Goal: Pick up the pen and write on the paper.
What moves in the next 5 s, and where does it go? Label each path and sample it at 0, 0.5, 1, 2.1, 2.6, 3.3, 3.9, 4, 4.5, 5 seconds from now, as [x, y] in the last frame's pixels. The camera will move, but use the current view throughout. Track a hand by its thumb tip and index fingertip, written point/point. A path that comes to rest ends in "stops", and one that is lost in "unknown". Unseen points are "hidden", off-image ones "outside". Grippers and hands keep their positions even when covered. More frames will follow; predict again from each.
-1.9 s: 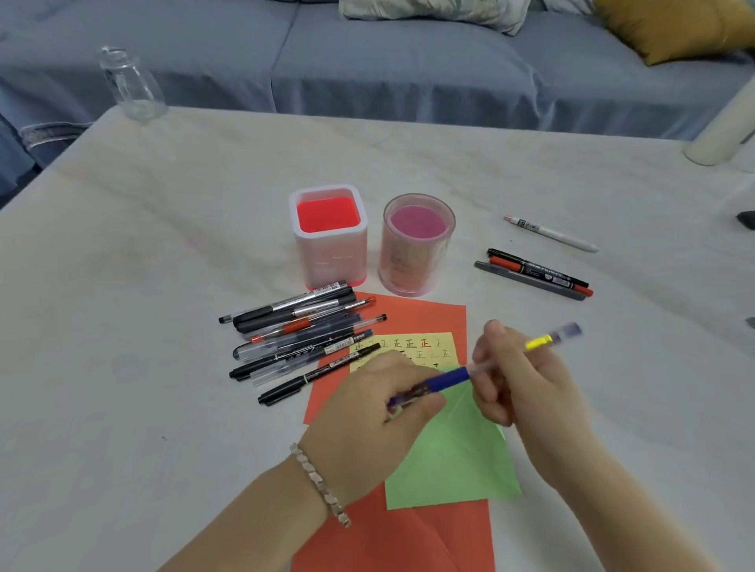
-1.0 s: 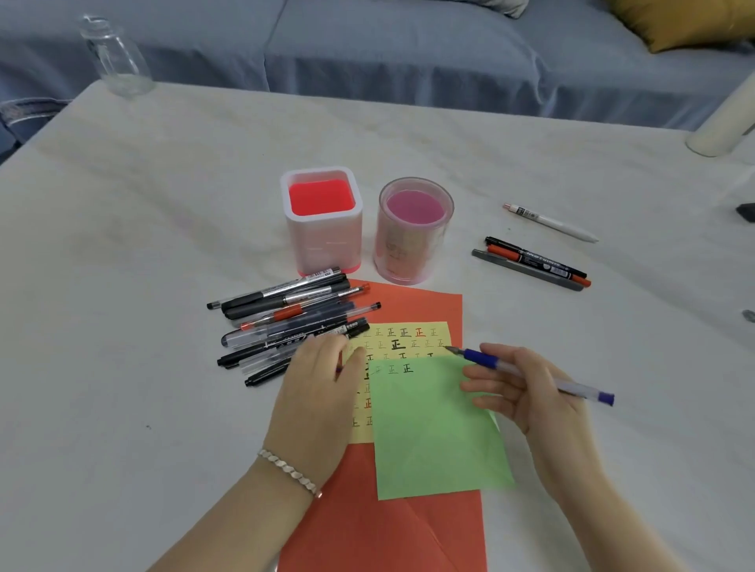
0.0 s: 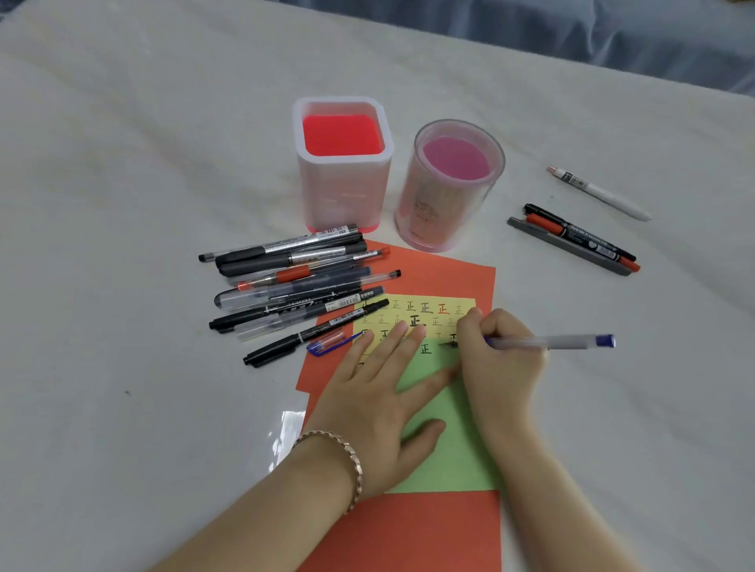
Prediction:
blue gel pen with clear barrel: [527, 343] [525, 342] [525, 342] [525, 341] [531, 344] [609, 378] [635, 381] [643, 384] [606, 392] [616, 380]
clear pen cap with blue clip: [334, 342] [334, 342] [334, 342] [334, 342] [334, 342] [354, 337] [430, 376] [448, 388] [466, 402] [530, 407]
left hand: [436, 417]/[446, 368] [435, 418]/[445, 369] [435, 419]/[442, 373] [435, 419]/[442, 373] [435, 418]/[445, 372] [334, 358]/[342, 333] [435, 382]/[453, 372] [454, 389]/[479, 383] [489, 410]/[501, 393] [536, 387]/[536, 410]
right hand: [470, 308]/[483, 351] [467, 309]/[480, 352] [469, 313]/[480, 352] [463, 321]/[477, 356] [472, 330]/[488, 361] [531, 330]/[540, 381] [563, 350]/[540, 380] [564, 350]/[540, 382] [505, 360]/[533, 399] [582, 316]/[567, 385]

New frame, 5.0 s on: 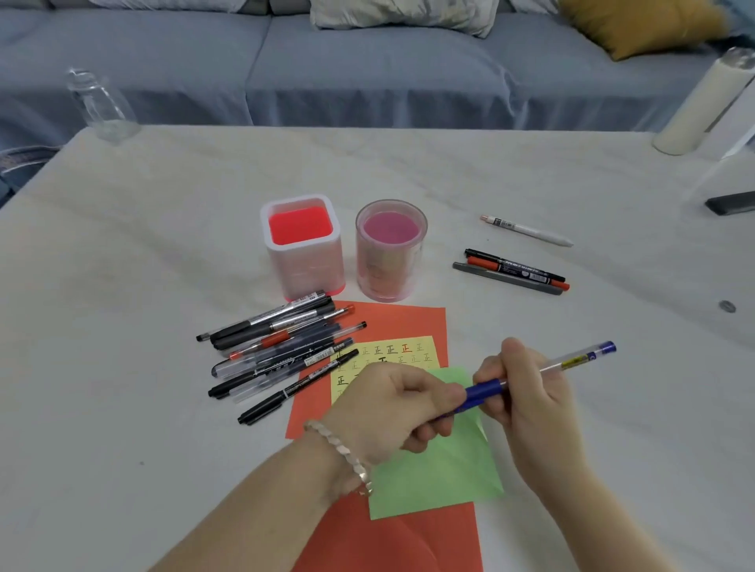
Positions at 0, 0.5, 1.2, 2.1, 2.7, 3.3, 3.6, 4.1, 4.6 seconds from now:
blue gel pen with clear barrel: [525, 377] [393, 342] [307, 345] [287, 358] stops
clear pen cap with blue clip: [457, 408] hidden hidden [241, 386] stops
gray felt-tip pen: [507, 280] [507, 280] [486, 261] [493, 370] [463, 444] [487, 366] [479, 363] [468, 371] [463, 371]
gray pen cap: [462, 268] [462, 268] [472, 239] [430, 404] [313, 389] stops
green square paper: [432, 451] [432, 451] [432, 451] [432, 451] [415, 440] [404, 451] stops
left hand: [465, 393]/[464, 411] [360, 349]/[362, 340] [324, 359]/[315, 341] [453, 413]/[449, 398] [400, 445]/[396, 393] [407, 464]/[409, 413] [411, 462]/[409, 410] stops
right hand: [495, 332]/[482, 387] [490, 309]/[479, 285] [483, 262]/[476, 262] [438, 354]/[459, 394] [428, 434]/[434, 422] [465, 332]/[424, 331] [415, 335]/[423, 370] [414, 353]/[428, 388] [411, 354]/[425, 389]

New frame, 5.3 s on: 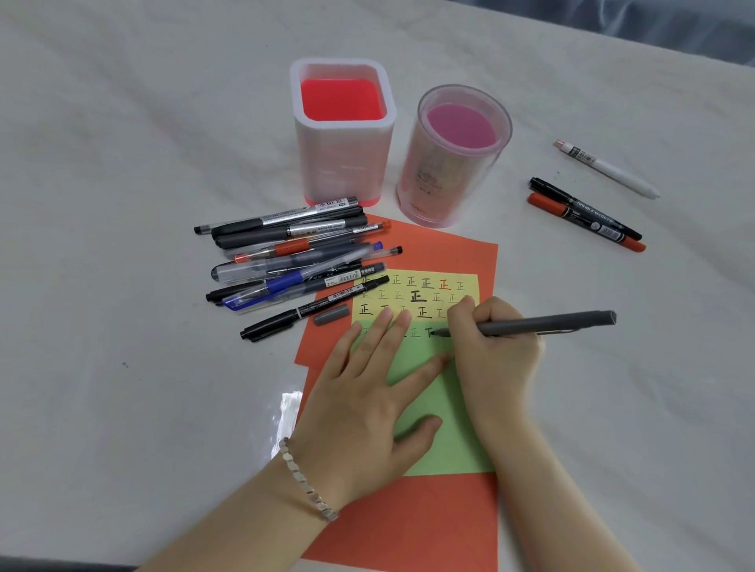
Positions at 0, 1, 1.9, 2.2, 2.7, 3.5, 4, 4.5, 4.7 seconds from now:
gray felt-tip pen: [524, 326] [521, 325] [560, 327] [578, 339] [591, 352] [635, 355] [640, 362] [462, 276] [408, 272]
gray pen cap: [332, 316] [332, 316] [332, 316] [338, 317] [350, 318] [465, 346] [542, 356] [390, 327] [344, 318]
left hand: [434, 411]/[437, 356] [433, 411]/[436, 356] [412, 374]/[414, 330] [323, 328]/[332, 317] [357, 331]/[360, 319] [480, 371]/[473, 329] [558, 346]/[524, 336] [436, 276]/[439, 268] [368, 274]/[374, 250]
right hand: [463, 301]/[476, 343] [457, 303]/[470, 343] [493, 285]/[499, 331] [506, 300]/[511, 342] [529, 302]/[511, 334] [602, 293]/[559, 342] [570, 312]/[578, 371] [573, 256]/[563, 224] [584, 223]/[573, 207]

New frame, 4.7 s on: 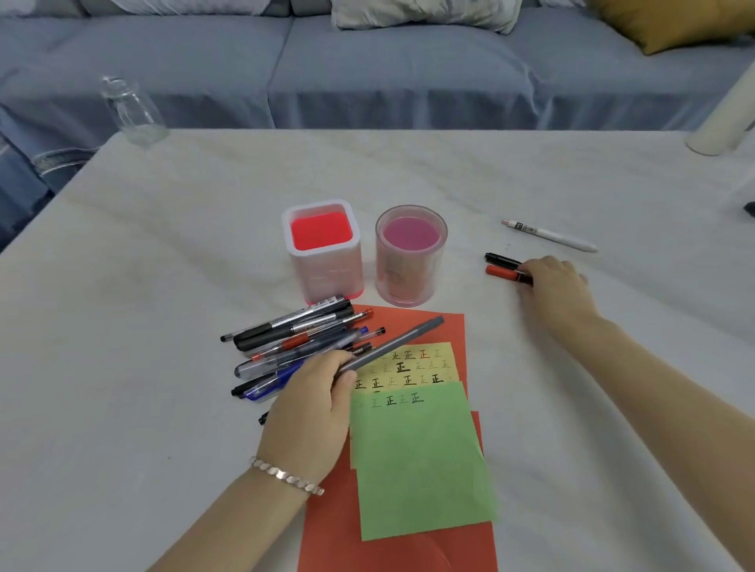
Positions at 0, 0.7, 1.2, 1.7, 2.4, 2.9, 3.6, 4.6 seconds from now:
gray felt-tip pen: [383, 349] [301, 360] stops
gray pen cap: [328, 395] [240, 390] stops
red marker with black label: [527, 280] [451, 353] [479, 385] [488, 413] [532, 390] [503, 375] [496, 385] [500, 386]
red marker cap: [501, 272] [413, 348] [415, 398] [418, 443] [321, 423] stops
left hand: [349, 356]/[354, 335] [385, 368]/[373, 319] [435, 395]/[447, 391] [455, 445]/[460, 427] [429, 450]/[432, 407] [434, 456]/[436, 412] stops
right hand: [533, 282]/[523, 270] [433, 353]/[424, 345] [469, 349]/[465, 367] [458, 373]/[464, 421] [517, 354]/[482, 362] [458, 344]/[475, 384] [454, 361]/[467, 393] [457, 367]/[473, 395]

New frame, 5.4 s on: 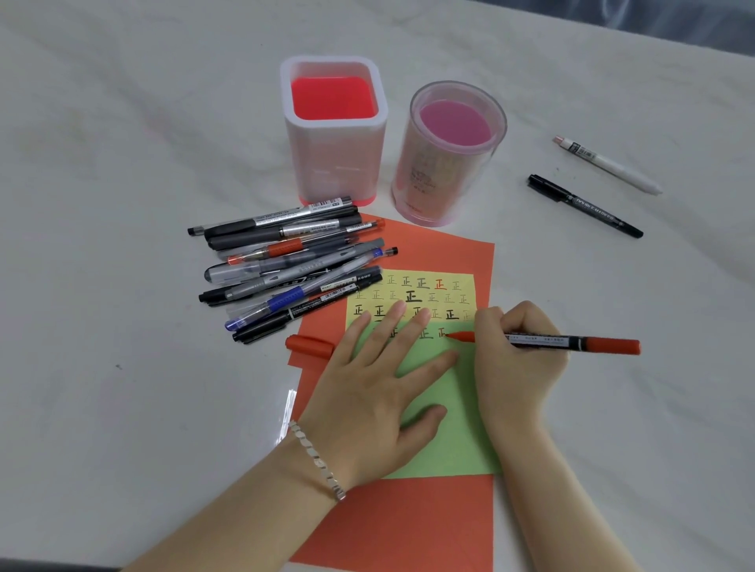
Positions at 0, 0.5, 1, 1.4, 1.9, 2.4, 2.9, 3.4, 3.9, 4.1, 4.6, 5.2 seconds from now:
red marker with black label: [543, 341] [542, 338] [581, 335] [617, 353] [625, 364] [679, 398] [591, 394] [658, 343] [391, 250] [316, 253] [306, 254] [306, 254]
red marker cap: [310, 346] [310, 346] [310, 346] [325, 342] [350, 336] [432, 360] [464, 383] hidden hidden hidden [254, 270] [254, 270]
black marker: [585, 206] [585, 206] [585, 206] [585, 206] [585, 206] [585, 206] [585, 206] [585, 206] [585, 206] [575, 209] [512, 297] [546, 338]
black marker cap: [546, 188] [546, 188] [546, 188] [546, 188] [546, 188] [546, 188] [546, 188] [546, 188] [546, 188] [543, 194] [464, 291] [453, 361]
left hand: [440, 401]/[449, 352] [440, 401]/[449, 352] [429, 384]/[438, 341] [309, 377]/[311, 358] [369, 329]/[388, 309] [449, 369]/[456, 357] [504, 393]/[489, 380] [568, 345]/[548, 387] [345, 264]/[344, 258] [283, 294]/[284, 275] [469, 318]/[458, 257] [501, 357]/[500, 368]
right hand: [485, 309]/[504, 344] [488, 315]/[507, 345] [523, 284]/[525, 321] [545, 303]/[556, 347] [540, 309]/[560, 358] [668, 319]/[579, 383] [517, 322]/[545, 390] [572, 297]/[614, 360] [584, 206]/[581, 171] [583, 215]/[573, 201] [501, 297]/[466, 283] [513, 277]/[516, 344]

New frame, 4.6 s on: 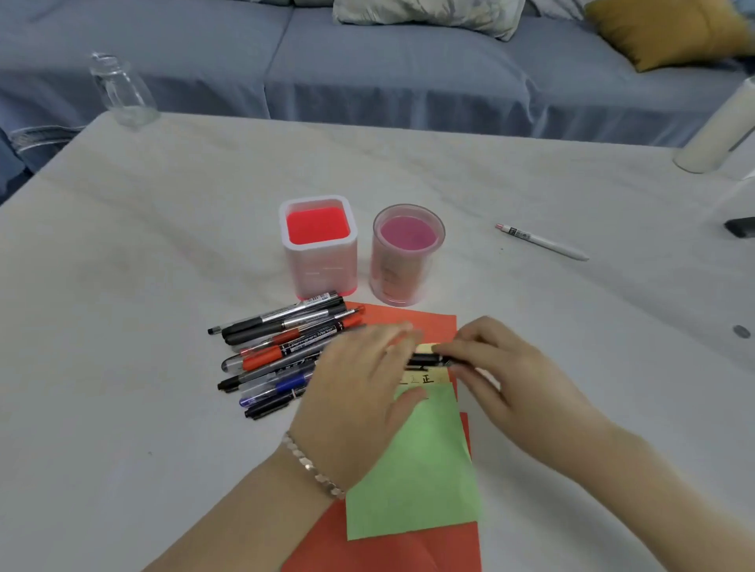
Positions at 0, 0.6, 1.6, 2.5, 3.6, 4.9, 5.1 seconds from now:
black marker: [458, 361] [481, 391] [550, 391] [504, 386] stops
black marker cap: [423, 360] [416, 416] [318, 395] stops
left hand: [427, 380]/[416, 334] [449, 408]/[453, 418] [428, 441]/[428, 401] [439, 456]/[440, 414] stops
right hand: [447, 362]/[424, 353] [447, 348]/[460, 397] [521, 361]/[492, 360] [464, 362]/[480, 395] [464, 366]/[476, 398] [461, 367]/[478, 399] [467, 373]/[485, 399]

